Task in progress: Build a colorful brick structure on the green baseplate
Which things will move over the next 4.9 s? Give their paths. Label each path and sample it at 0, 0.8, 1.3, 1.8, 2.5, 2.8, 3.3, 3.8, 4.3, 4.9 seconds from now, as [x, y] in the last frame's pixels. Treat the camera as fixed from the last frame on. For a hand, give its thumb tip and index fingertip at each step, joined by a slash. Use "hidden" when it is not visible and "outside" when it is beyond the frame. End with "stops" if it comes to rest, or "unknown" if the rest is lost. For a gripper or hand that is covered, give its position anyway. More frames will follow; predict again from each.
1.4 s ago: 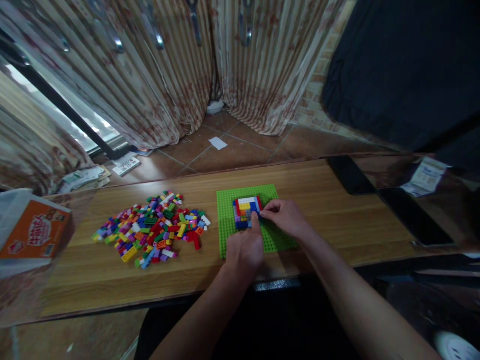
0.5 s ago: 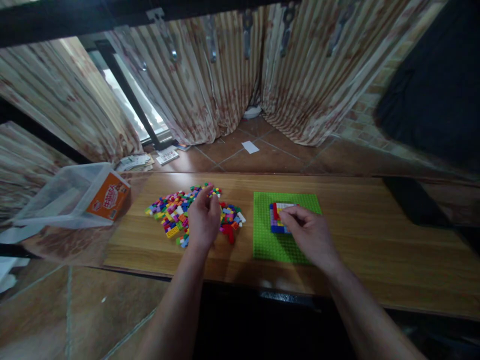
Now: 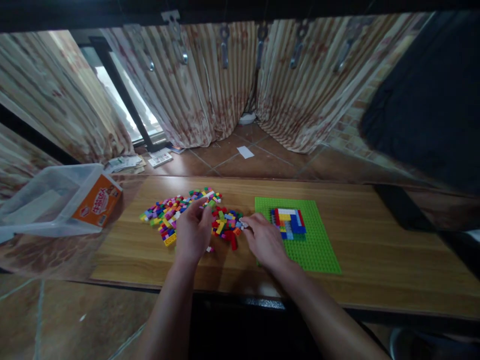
small white brick: [244, 224] [250, 223] [274, 229] [277, 241] [277, 240] [275, 242] [276, 241] [275, 241] hidden hidden
left hand: [211, 208]/[210, 200] [239, 217]/[241, 210] [272, 230]/[277, 228] [275, 237]/[281, 232] [274, 237]/[280, 235] [273, 237]/[279, 236] [273, 238]/[279, 235] [272, 238]/[279, 235] [281, 255]/[290, 239] [281, 255]/[288, 239]
right hand: [245, 229]/[238, 224] [254, 224]/[246, 225] [293, 217]/[289, 224] [288, 225]/[300, 232] [291, 225]/[299, 233] [287, 224]/[299, 231] [290, 223]/[298, 232] stops

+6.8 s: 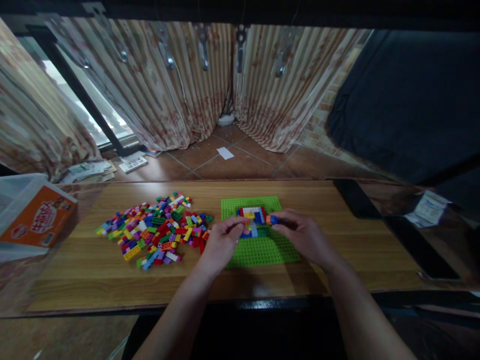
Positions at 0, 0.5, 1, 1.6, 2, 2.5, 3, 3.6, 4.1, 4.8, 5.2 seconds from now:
small white brick: hidden hidden hidden hidden hidden hidden hidden [251, 231] [258, 232] [268, 217] [262, 229]
small blue brick: [273, 219] [267, 225] [263, 225] stops
left hand: [247, 226]/[251, 223] [248, 232]/[253, 230] [249, 235]/[256, 231] [255, 242]/[257, 229] [254, 239]/[253, 223] [251, 248]/[256, 224] [255, 240]/[254, 224] [256, 232]/[256, 225] [260, 228]/[259, 227] [245, 226]/[248, 226] [250, 236]/[254, 233]
right hand: [272, 228]/[267, 221] [269, 229]/[262, 225] [267, 229]/[258, 223] [270, 223]/[265, 221] [265, 223]/[264, 220] [263, 225]/[265, 221] [270, 216]/[271, 220] [270, 223]/[268, 220] [260, 236]/[256, 233] [274, 218]/[272, 219] [268, 230]/[267, 233]

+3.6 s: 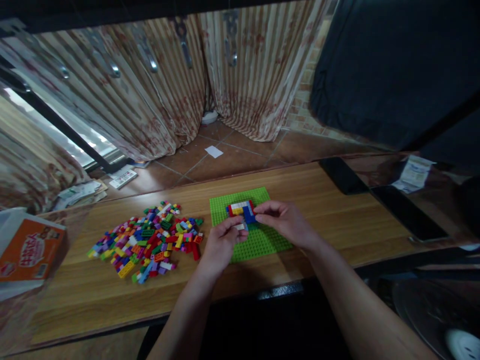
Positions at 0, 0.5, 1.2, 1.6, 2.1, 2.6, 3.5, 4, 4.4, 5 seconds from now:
small white brick: [240, 227] [246, 227] [255, 210] [251, 224] stops
left hand: [243, 228]/[244, 221] [246, 224]/[247, 222] [232, 224]/[236, 223] [240, 232]/[245, 228] [243, 230]/[245, 225] [246, 228]/[246, 230] [246, 240]/[246, 222] [245, 240]/[248, 223] [248, 239]/[248, 222] [221, 233]/[222, 218]
right hand: [255, 217]/[254, 214] [248, 231]/[243, 229] [260, 210]/[259, 211] [256, 223]/[256, 226] [255, 223]/[255, 227] [256, 222]/[258, 225] [254, 221]/[257, 222] [257, 208]/[261, 221] [251, 213]/[261, 223] [241, 208]/[245, 216]

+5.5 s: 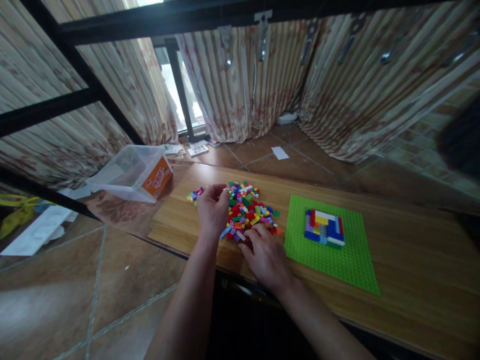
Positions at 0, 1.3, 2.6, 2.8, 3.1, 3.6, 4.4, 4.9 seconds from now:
pale lilac brick: [241, 236] [289, 219] [320, 221] stops
left hand: [227, 191]/[227, 188] [292, 219]/[291, 222] [303, 229]/[306, 219] [299, 226]/[300, 218] [302, 230]/[305, 222] [303, 230]/[306, 221] [312, 221]/[317, 225] [306, 221]/[310, 215]
right hand: [242, 243]/[242, 240] [292, 221]/[286, 219] [328, 223]/[324, 220] [326, 222]/[324, 220] [326, 221]/[325, 219] [328, 220]/[327, 218] [323, 223]/[320, 220] [325, 217]/[319, 220]

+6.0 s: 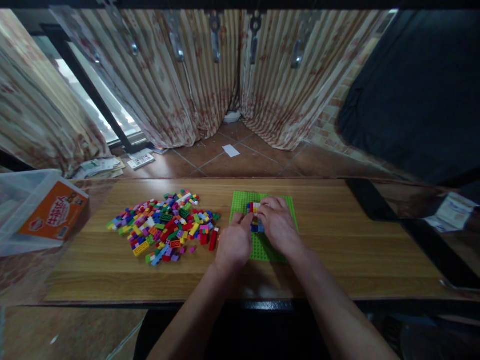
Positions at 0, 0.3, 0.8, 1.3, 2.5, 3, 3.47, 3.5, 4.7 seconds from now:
small orange brick: hidden hidden [221, 239] [221, 239] [243, 220] [259, 219] [262, 219] [262, 219] hidden
left hand: [249, 227]/[254, 216] [249, 229]/[253, 214] [248, 233]/[255, 214] [213, 211]/[219, 196] [218, 219]/[225, 213] [252, 238]/[256, 222] [255, 238]/[256, 221] [255, 238]/[256, 221] [254, 240]/[254, 225]
right hand: [256, 213]/[254, 218] [259, 210]/[260, 210] [258, 211]/[260, 209] [280, 197]/[278, 199] [243, 222]/[237, 221] [260, 219]/[256, 217] [266, 217]/[267, 208] [266, 217]/[268, 207] [262, 214]/[268, 205]

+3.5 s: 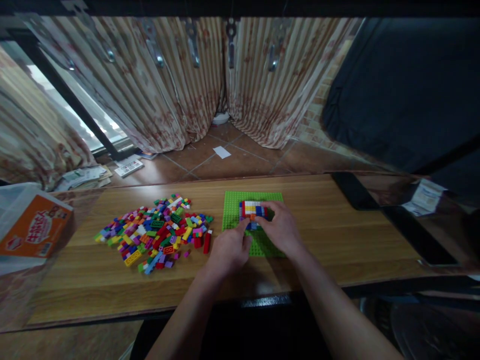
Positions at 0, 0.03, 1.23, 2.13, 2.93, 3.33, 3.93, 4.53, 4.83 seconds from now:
long red brick: [207, 243] [207, 243] [207, 243] [209, 238] [238, 207] [240, 209] [240, 210] [239, 218] [239, 219]
green baseplate with brick structure: [255, 222] [255, 222] [255, 222] [255, 222] [255, 223] [255, 224] [256, 226] [255, 231] [255, 232]
left hand: [248, 237]/[249, 221] [248, 237]/[249, 221] [247, 239]/[247, 225] [207, 241]/[204, 251] [237, 209]/[239, 219] [241, 209]/[241, 208] [245, 212]/[244, 205] [236, 213]/[242, 212] [238, 213]/[243, 215]
right hand: [257, 215]/[258, 206] [257, 215]/[259, 206] [254, 213]/[259, 204] [264, 203]/[263, 200] [259, 214]/[257, 200] [259, 216]/[255, 202] [258, 218]/[253, 205] [266, 215]/[260, 206] [264, 222]/[258, 210]

